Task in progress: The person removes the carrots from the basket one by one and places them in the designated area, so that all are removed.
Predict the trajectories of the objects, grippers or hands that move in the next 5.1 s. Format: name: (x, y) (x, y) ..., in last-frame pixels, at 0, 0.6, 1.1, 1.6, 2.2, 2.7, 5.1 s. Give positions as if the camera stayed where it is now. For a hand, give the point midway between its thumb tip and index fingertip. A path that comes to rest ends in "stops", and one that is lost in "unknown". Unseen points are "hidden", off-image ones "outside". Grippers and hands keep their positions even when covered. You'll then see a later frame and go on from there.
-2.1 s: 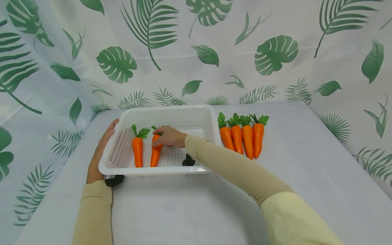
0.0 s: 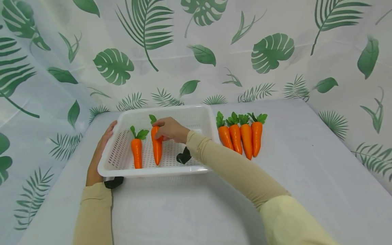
orange toy carrot: (157, 142) (159, 137) (162, 133) (175, 133) (194, 132) (210, 132) (272, 135)
right hand: (161, 131) (163, 124) (165, 120) (178, 119) (198, 116) (215, 117) (278, 125)

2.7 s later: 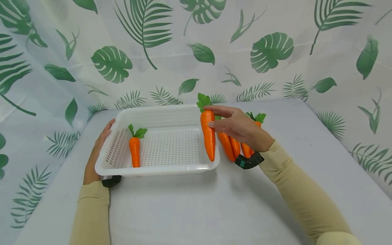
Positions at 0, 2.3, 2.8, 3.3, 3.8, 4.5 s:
orange toy carrot: (208, 131) (275, 137) (271, 138) (269, 136) (268, 135) (267, 133)
right hand: (213, 116) (276, 125) (274, 127) (271, 126) stops

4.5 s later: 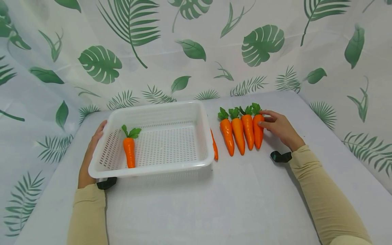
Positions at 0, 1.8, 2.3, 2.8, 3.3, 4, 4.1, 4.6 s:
right hand: (265, 117) (254, 99) (237, 96) (222, 89) (204, 86) (177, 94) (175, 96) (158, 109)

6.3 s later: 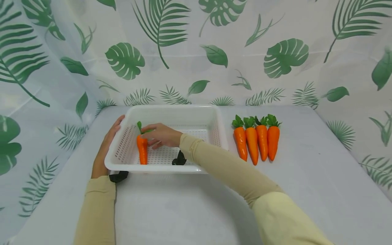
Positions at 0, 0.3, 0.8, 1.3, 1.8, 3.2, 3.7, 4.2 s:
orange toy carrot: (143, 146) (142, 146) (141, 146) (140, 145) (138, 145) (142, 142) (150, 137) hidden
right hand: (148, 134) (146, 136) (142, 136) (141, 136) (141, 137) (146, 132) (154, 125) unknown

